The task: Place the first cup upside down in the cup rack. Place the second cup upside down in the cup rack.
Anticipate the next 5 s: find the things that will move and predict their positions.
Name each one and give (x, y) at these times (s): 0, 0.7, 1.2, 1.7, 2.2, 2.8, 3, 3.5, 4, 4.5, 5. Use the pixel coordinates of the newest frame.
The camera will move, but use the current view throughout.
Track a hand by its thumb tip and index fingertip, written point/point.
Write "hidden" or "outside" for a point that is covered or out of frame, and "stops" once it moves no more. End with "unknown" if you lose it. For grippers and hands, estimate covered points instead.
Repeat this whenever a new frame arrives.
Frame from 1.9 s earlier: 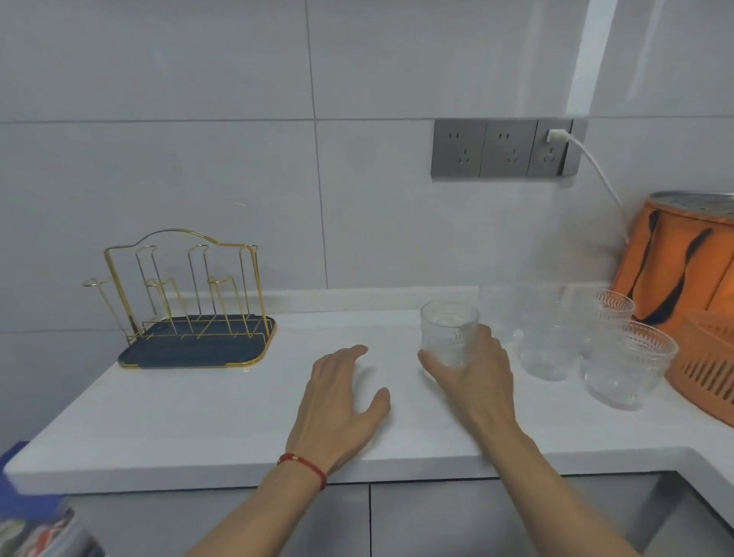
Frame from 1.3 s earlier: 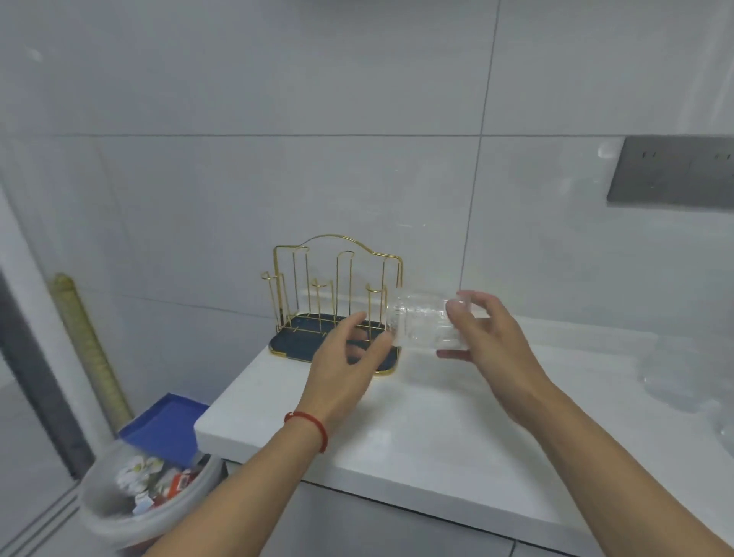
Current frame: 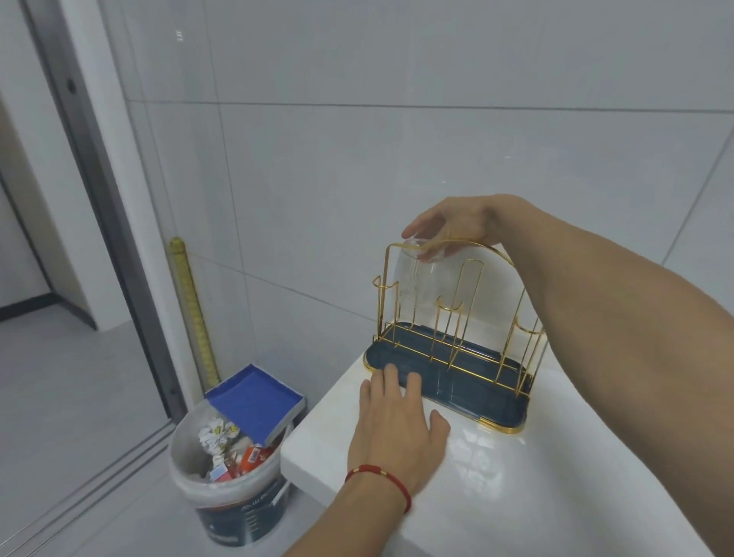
clear ribbed glass cup: outside outside outside outside outside (725, 356) (638, 254) (486, 245) (467, 287) (469, 294) (469, 294)
left hand: (433, 407)/(414, 374) (549, 462)/(536, 430) outside outside outside (477, 425)/(459, 388) (480, 439)/(480, 399) (475, 430)/(471, 402) (475, 433)/(469, 401) (473, 442)/(469, 399) outside/(712, 518)
right hand: (418, 256)/(404, 238) outside/(723, 484) unknown

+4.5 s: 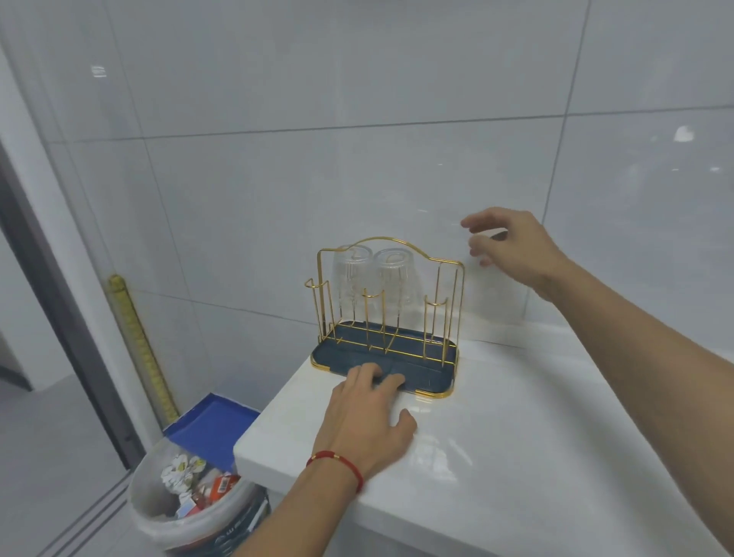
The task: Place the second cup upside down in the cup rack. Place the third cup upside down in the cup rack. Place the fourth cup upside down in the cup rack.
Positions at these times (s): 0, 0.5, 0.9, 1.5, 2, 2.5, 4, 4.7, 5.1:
clear ribbed glass cup: outside outside outside outside (519, 389) (499, 223) (441, 290) stops
left hand: (407, 409)/(404, 375) (584, 458)/(584, 426) outside outside/(722, 390) (502, 384)/(493, 350) (418, 410)/(405, 385) (500, 434)/(501, 408) (688, 496)/(671, 463) (680, 489)/(668, 451)
right hand: (475, 241)/(462, 226) outside outside outside (562, 399)/(566, 363) (509, 229)/(525, 188) (634, 423)/(610, 401) outside outside

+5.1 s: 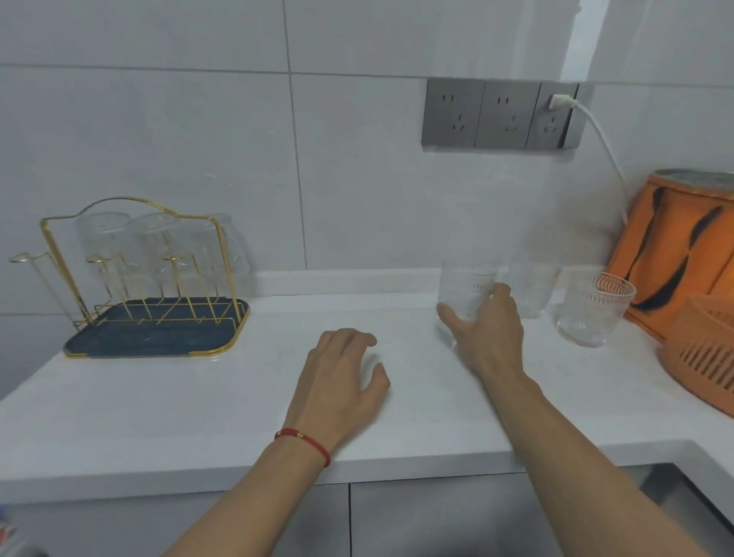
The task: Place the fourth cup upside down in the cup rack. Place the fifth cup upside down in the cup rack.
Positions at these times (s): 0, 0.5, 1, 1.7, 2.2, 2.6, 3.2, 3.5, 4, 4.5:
clear ribbed glass cup: (468, 294) (312, 327) (158, 232) (47, 274) (44, 287) stops
clear ribbed glass cup: (594, 307) (594, 307) (594, 307) (594, 307) (594, 307) (594, 307) (594, 307) (587, 300) (579, 310) (362, 312)
left hand: (377, 367)/(375, 344) (295, 320)/(264, 292) (154, 372)/(153, 341) (158, 372)/(167, 349) (149, 368)/(160, 344) (136, 369)/(141, 370) (469, 355)/(462, 334) (469, 362)/(455, 334) (457, 341)/(464, 342) (322, 288)/(326, 295)
right hand: (441, 308)/(484, 295) (312, 342)/(326, 303) (133, 225)/(197, 197) outside/(52, 230) (9, 265)/(49, 230) (260, 288)/(246, 283) (556, 334)/(625, 332) (557, 309)/(616, 317) (550, 308)/(591, 307) (341, 353)/(365, 284)

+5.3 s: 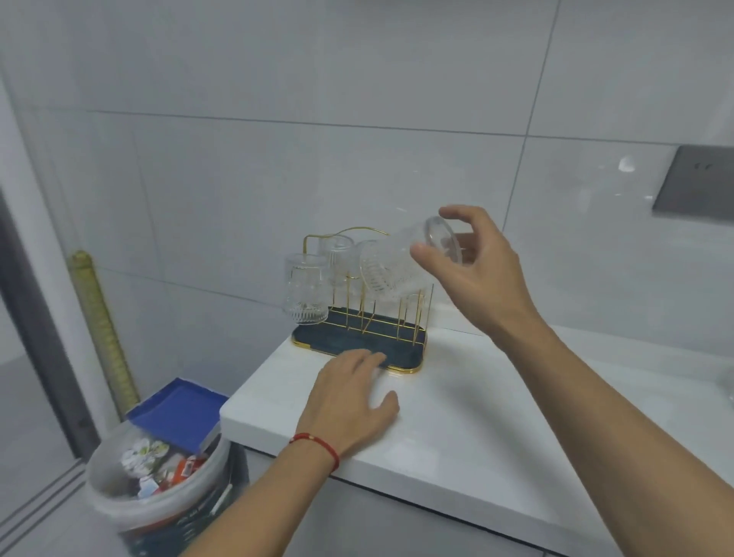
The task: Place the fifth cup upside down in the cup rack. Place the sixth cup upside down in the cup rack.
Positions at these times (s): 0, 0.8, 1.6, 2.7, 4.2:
clear ribbed glass cup: (407, 260) (351, 302) stops
clear ribbed glass cup: outside outside outside (607, 395) (404, 312)
left hand: (392, 389)/(383, 352) (394, 398)/(389, 371) (619, 438)/(620, 401) (635, 392)/(570, 349) (422, 406)/(406, 402)
right hand: (414, 243)/(434, 211) (333, 281)/(356, 258) (720, 407)/outside (598, 437)/(613, 371) (397, 288)/(409, 257)

